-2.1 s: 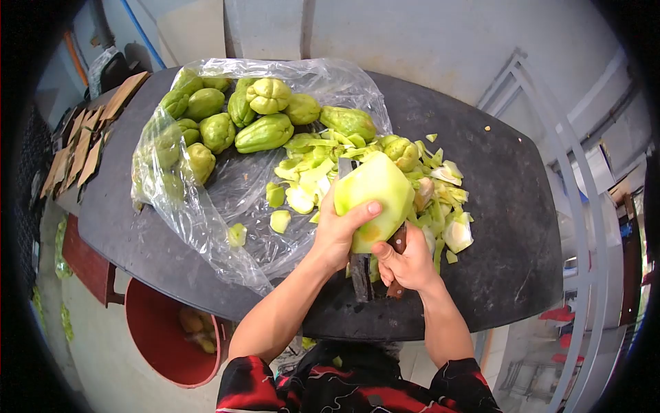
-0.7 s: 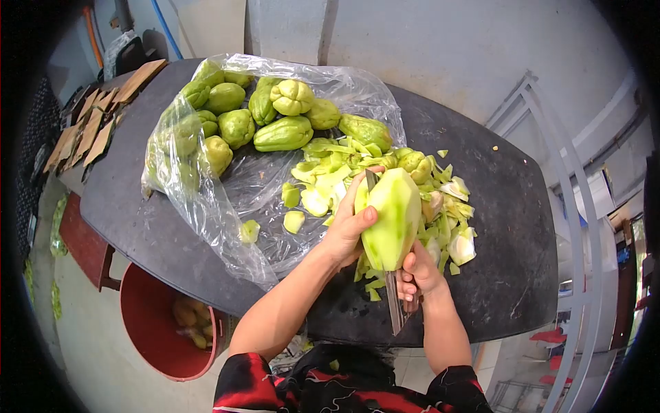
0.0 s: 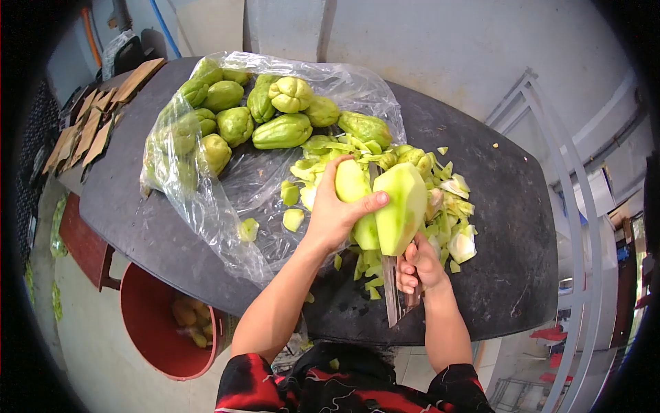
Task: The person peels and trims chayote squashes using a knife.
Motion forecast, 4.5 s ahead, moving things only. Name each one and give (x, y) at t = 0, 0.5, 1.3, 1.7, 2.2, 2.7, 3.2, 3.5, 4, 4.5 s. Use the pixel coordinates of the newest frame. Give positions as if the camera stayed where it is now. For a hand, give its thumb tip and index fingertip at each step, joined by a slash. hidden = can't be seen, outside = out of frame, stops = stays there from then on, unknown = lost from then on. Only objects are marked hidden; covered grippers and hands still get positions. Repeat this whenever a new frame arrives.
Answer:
peeled chayote, larger piece: (356, 196) (339, 196) (322, 169) (320, 165) (309, 164) (328, 180) (335, 182) (326, 177) (363, 200) (365, 205)
cleaver with wooden handle: (390, 256) (395, 213) (401, 206) (398, 210) (381, 224) (387, 219) (394, 217) (388, 222) (411, 207) (410, 210)
peeled chayote half: (401, 206) (422, 175) (477, 145) stops
left hand: (388, 196)/(353, 159) (323, 153)/(336, 158) (270, 156)/(315, 144) (283, 154)/(325, 142) (272, 151)/(313, 135) (288, 174)/(329, 156) (303, 191)/(338, 161) (302, 185)/(340, 144) (345, 218)/(367, 171) (350, 220)/(369, 176)
right hand: (413, 245)/(389, 232) (409, 201)/(412, 216) (404, 216)/(404, 213) (404, 223)/(404, 223) (400, 235)/(393, 235) (399, 231)/(395, 230) (398, 230)/(400, 240) (399, 235)/(401, 241) (412, 222)/(415, 250) (415, 230)/(415, 236)

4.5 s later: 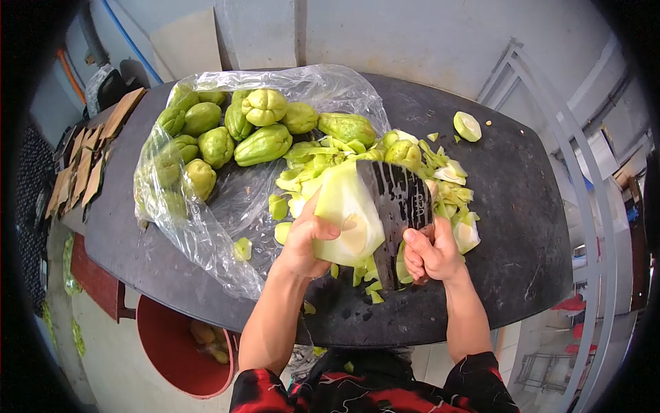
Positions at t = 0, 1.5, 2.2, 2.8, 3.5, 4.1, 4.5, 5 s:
peeled chayote, larger piece: (346, 215) (353, 219) (355, 227) (296, 187) (321, 197) (329, 199) (333, 200) (336, 202)
cleaver with wooden handle: (397, 212) (397, 218) (421, 226) (334, 253) (331, 251) (328, 241) stops
left hand: (330, 234)/(348, 182) (336, 244)/(356, 192) (332, 250)/(367, 197) (296, 187)/(277, 142) (328, 215)/(311, 154) (349, 217)/(320, 162) (369, 266)/(327, 160) (361, 278)/(332, 164)
right hand: (404, 232)/(406, 237) (401, 238)/(394, 229) (441, 235)/(447, 239) (367, 278)/(369, 266) (370, 272)/(372, 263) (367, 266)/(370, 260) (369, 269)/(374, 264) (369, 271)/(375, 266)

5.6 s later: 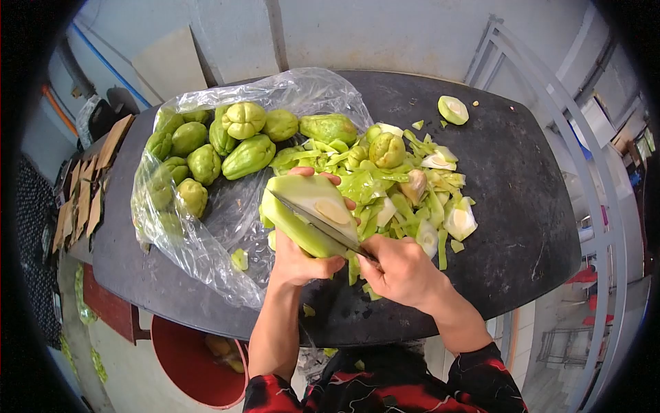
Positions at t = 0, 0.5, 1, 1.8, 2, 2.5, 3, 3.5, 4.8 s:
peeled chayote, larger piece: (308, 214) (315, 217) (305, 198) (303, 210) (305, 211) (308, 212) (328, 225) (313, 215) (317, 217)
cleaver with wooden handle: (325, 227) (359, 214) (400, 184) (371, 215) (376, 213) (375, 213) (372, 211) (383, 206) (389, 203)
left hand: (343, 260)/(310, 170) (343, 264)/(326, 175) (285, 229)/(322, 165) (270, 228)/(305, 179) (274, 225)/(308, 177) (277, 231)/(311, 180) (319, 249)/(337, 196) (291, 238)/(320, 179) (292, 239)/(321, 179)
right hand: (357, 266)/(365, 257) (381, 240)/(393, 236) (404, 208)/(406, 206) (387, 234)/(387, 229) (390, 231)/(390, 225) (388, 230)/(383, 222) (380, 235)/(382, 233) (393, 229)/(394, 228) (398, 226)/(403, 227)

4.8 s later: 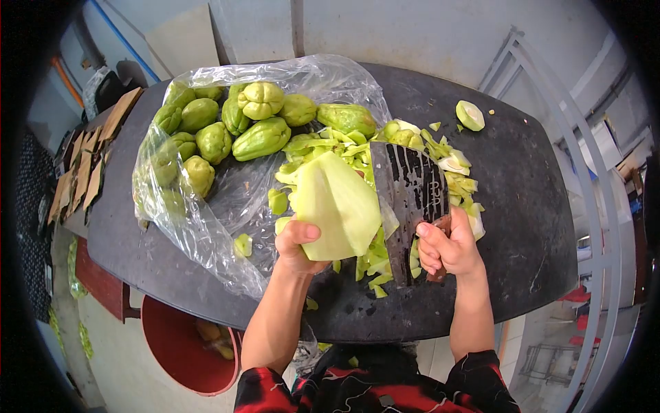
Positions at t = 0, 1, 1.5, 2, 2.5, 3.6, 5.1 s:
peeled chayote, larger piece: (337, 208) (339, 211) (349, 216) (343, 216) (342, 215) (330, 195) (363, 212)
cleaver with wooden handle: (410, 200) (407, 208) (409, 201) (395, 205) (391, 202) (425, 187) (398, 189)
left hand: (312, 228)/(342, 169) (319, 240)/(346, 184) (329, 245)/(349, 186) (328, 244)/(348, 187) (330, 240)/(354, 190) (283, 188)/(337, 161) (387, 229)/(355, 172)
right hand: (417, 225)/(421, 226) (414, 232)/(417, 233) (409, 231)/(411, 231) (404, 234)/(397, 224) (398, 232)/(391, 218) (423, 221)/(423, 210) (398, 238)/(404, 220)

